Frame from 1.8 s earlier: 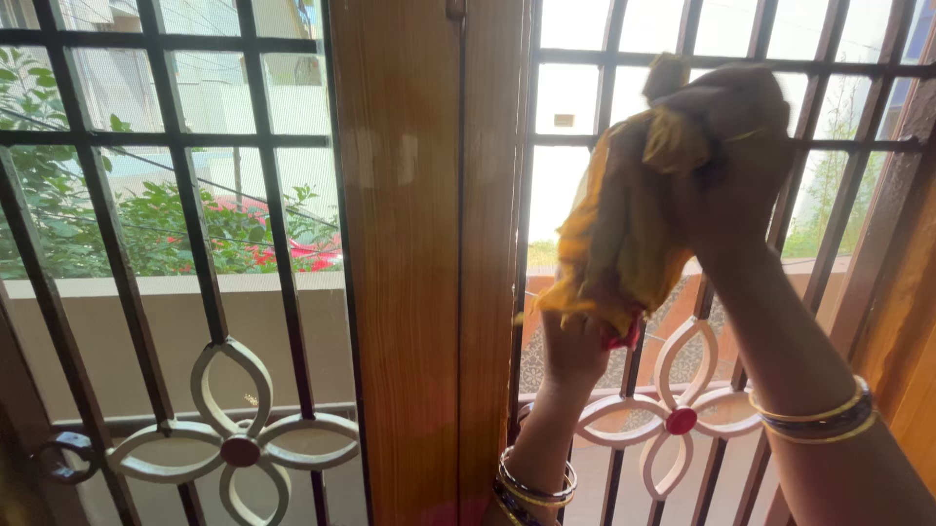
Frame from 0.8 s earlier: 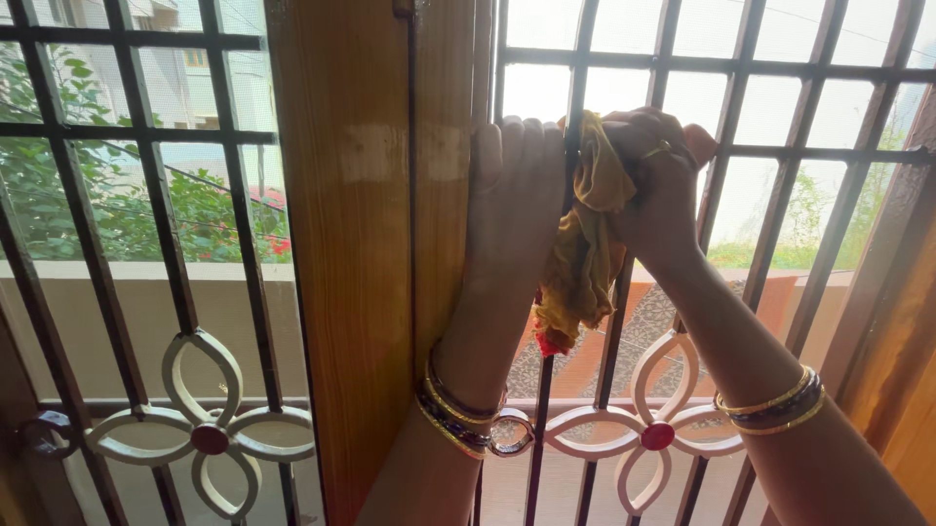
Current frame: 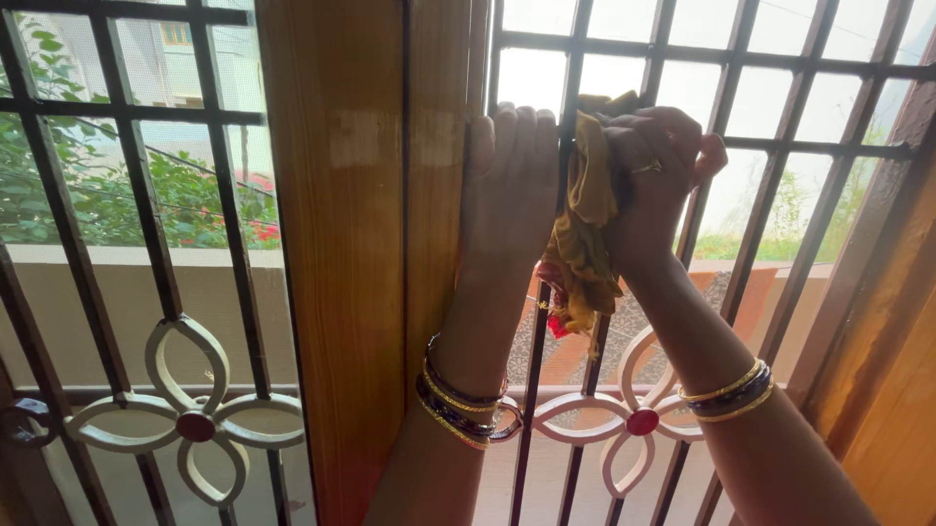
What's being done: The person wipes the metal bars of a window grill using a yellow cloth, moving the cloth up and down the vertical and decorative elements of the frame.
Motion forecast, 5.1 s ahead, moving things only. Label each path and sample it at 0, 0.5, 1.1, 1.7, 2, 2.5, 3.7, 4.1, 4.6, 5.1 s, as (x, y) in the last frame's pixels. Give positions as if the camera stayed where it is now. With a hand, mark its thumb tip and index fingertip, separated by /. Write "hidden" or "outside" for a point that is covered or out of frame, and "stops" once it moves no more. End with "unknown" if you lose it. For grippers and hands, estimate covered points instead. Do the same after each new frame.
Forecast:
yellow cloth with red patch: (582, 226) (738, 230) (626, 250) (636, 250) (648, 261) (773, 223) (687, 261) (813, 253) (732, 232) (735, 235)
left hand: (538, 152)/(531, 127) (584, 151)/(559, 91) (553, 162)/(573, 118) (550, 167)/(570, 124) (549, 164)/(569, 121) (542, 159)/(570, 128) (555, 170)/(576, 126) (547, 164)/(572, 129) (548, 153)/(571, 123) (549, 150)/(573, 112)
right hand: (576, 149)/(588, 136) (602, 173)/(616, 125) (670, 145)/(682, 143) (646, 147)/(677, 128) (671, 145)/(680, 137) (801, 129)/(855, 94) (719, 153)/(750, 144) (879, 142)/(909, 134) (784, 115)/(823, 99) (778, 137)/(822, 127)

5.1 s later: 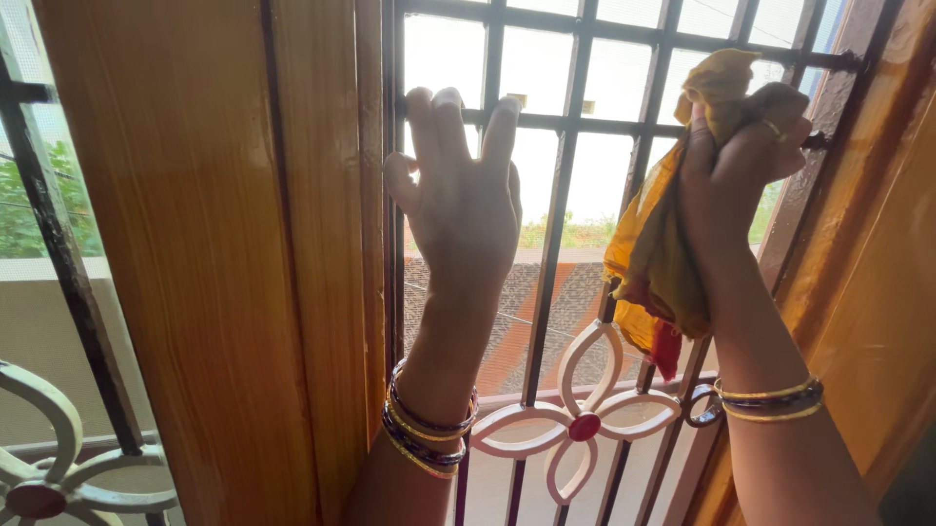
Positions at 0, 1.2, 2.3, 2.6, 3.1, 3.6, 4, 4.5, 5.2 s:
yellow cloth with red patch: (665, 226) (685, 275) (691, 275) (698, 274) (684, 277) (663, 399) (670, 447) (669, 442) (693, 305)
left hand: (477, 138)/(501, 94) (689, 173)/(668, 114) (689, 181)/(665, 115) (688, 182)/(664, 121) (688, 180)/(662, 118) (621, 336)/(619, 294) (627, 344)/(620, 315) (624, 339)/(618, 313) (625, 353)/(613, 320)
right hand: (701, 127)/(739, 117) (731, 173)/(748, 159) (758, 127)/(805, 109) (753, 131)/(774, 126) (752, 143)/(784, 140) (690, 330)/(697, 336) (696, 390)/(709, 362) (688, 357)/(712, 360) (736, 193)/(713, 220)

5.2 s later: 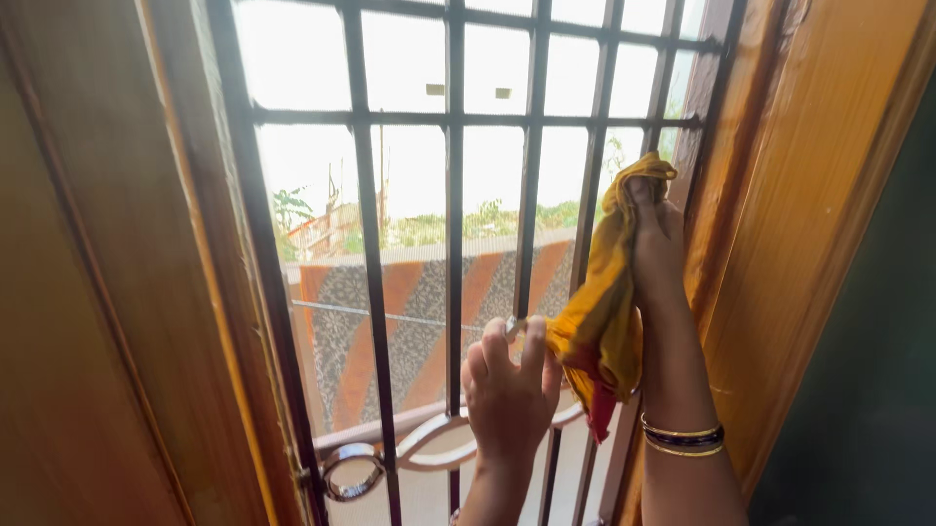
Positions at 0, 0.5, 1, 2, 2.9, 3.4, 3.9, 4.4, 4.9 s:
yellow cloth with red patch: (607, 292) (583, 368) (575, 392) (558, 255) (555, 358) (562, 434) (593, 389) (511, 281) (514, 264)
left hand: (546, 350)/(532, 320) (542, 345)/(532, 319) (552, 360)/(539, 316) (550, 374)/(517, 315) (557, 381)/(519, 337) (553, 377)/(514, 335) (509, 367)/(495, 324) (504, 400)/(510, 343) (501, 394)/(501, 341)
right hand: (637, 183)/(619, 208) (619, 303)/(607, 320) (611, 383)/(598, 351) (584, 153)/(592, 149) (571, 309)/(572, 324) (560, 370)/(581, 340) (624, 336)/(634, 325) (521, 189)/(527, 196) (534, 153)/(515, 171)

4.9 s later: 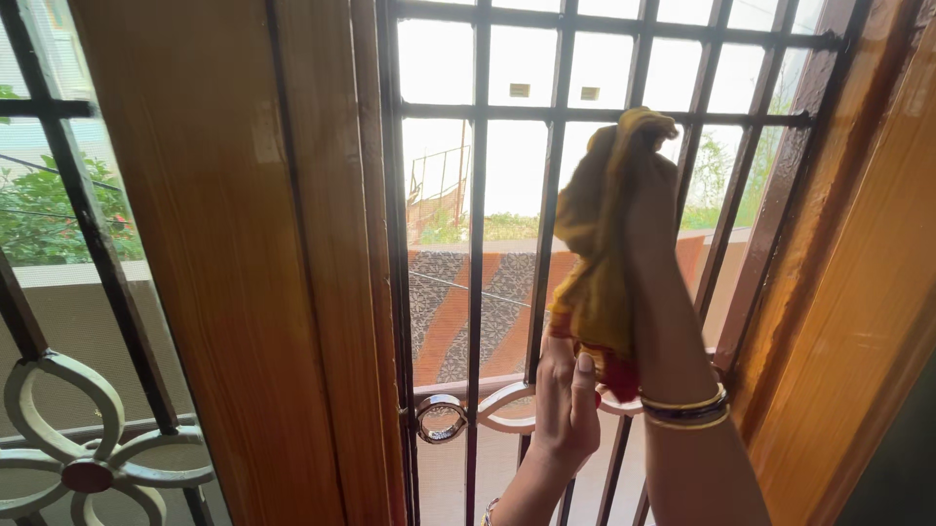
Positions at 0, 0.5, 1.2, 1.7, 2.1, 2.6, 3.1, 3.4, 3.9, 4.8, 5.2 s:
yellow cloth with red patch: (600, 248) (570, 327) (549, 396) (511, 375) (518, 259) (528, 270) (502, 338) (507, 380) (525, 385) (446, 216) (455, 217)
left hand: (579, 356)/(583, 313) (541, 410)/(534, 373) (483, 366)/(467, 331) (487, 378)/(462, 336) (488, 382)/(466, 342) (489, 386)/(460, 350) (481, 387)/(445, 352) (485, 378)/(440, 341) (512, 424)/(486, 397) (521, 321)/(454, 251) (545, 340)/(484, 264)
right hand: (632, 142)/(611, 159) (607, 232)/(598, 242) (519, 394)/(555, 356) (527, 298)/(552, 304) (548, 122)/(538, 148) (556, 129)/(529, 162) (533, 242)/(533, 253) (527, 326)/(538, 307) (541, 377)/(564, 351) (479, 139)/(463, 173) (418, 150)/(461, 138)

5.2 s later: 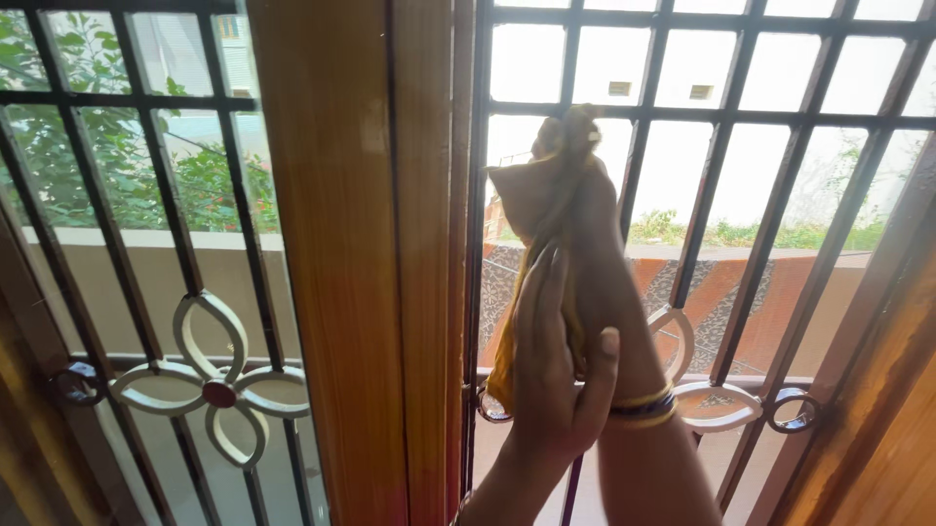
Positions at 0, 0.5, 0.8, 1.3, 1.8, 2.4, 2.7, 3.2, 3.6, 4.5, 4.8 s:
yellow cloth with red patch: (534, 219) (513, 336) (510, 356) (538, 403) (520, 361) (516, 364) (526, 371) (533, 418) (543, 420) (507, 402) (544, 414)
left hand: (596, 331)/(548, 259) (546, 428)/(503, 364) (531, 438)/(499, 382) (486, 413)/(487, 380) (485, 422)/(484, 386) (494, 429)/(499, 393) (497, 436)/(499, 397) (469, 461)/(461, 440) (475, 461)/(460, 429) (478, 495)/(487, 440) (484, 450)/(499, 406)
right hand: (505, 158)/(546, 148) (546, 255)/(549, 269) (534, 331)/(542, 339) (574, 395)/(581, 375) (486, 397)/(501, 364) (499, 377)/(507, 380) (500, 401)/(509, 387) (475, 436)/(499, 400) (511, 447)/(515, 403) (504, 444)/(504, 394) (556, 439)/(544, 418)

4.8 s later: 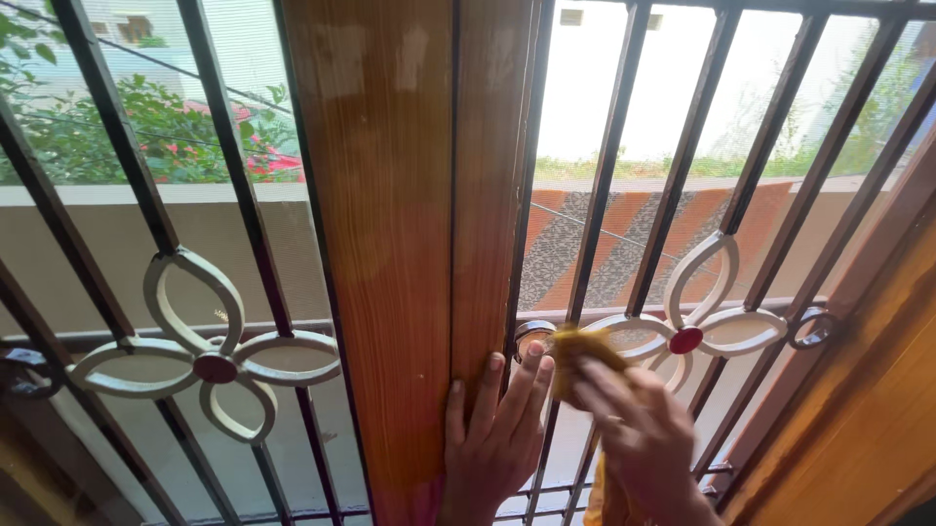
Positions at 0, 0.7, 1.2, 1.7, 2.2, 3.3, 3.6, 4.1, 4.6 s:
yellow cloth with red patch: (585, 365) (603, 413) (597, 392) (598, 439) (610, 419) (636, 425) (725, 374) (612, 406) (631, 404)
left hand: (531, 411)/(545, 363) (575, 360)/(554, 313) (580, 346)/(561, 315) (614, 362)/(563, 313) (617, 371)/(560, 311) (586, 338)/(565, 311) stops
right hand: (598, 390)/(587, 370) (596, 354)/(596, 319) (604, 391)/(602, 351) (590, 346)/(592, 319) (632, 398)/(632, 349) (650, 398)/(655, 353) (720, 368)/(739, 332) (624, 353)/(665, 314) (637, 367)/(668, 311)

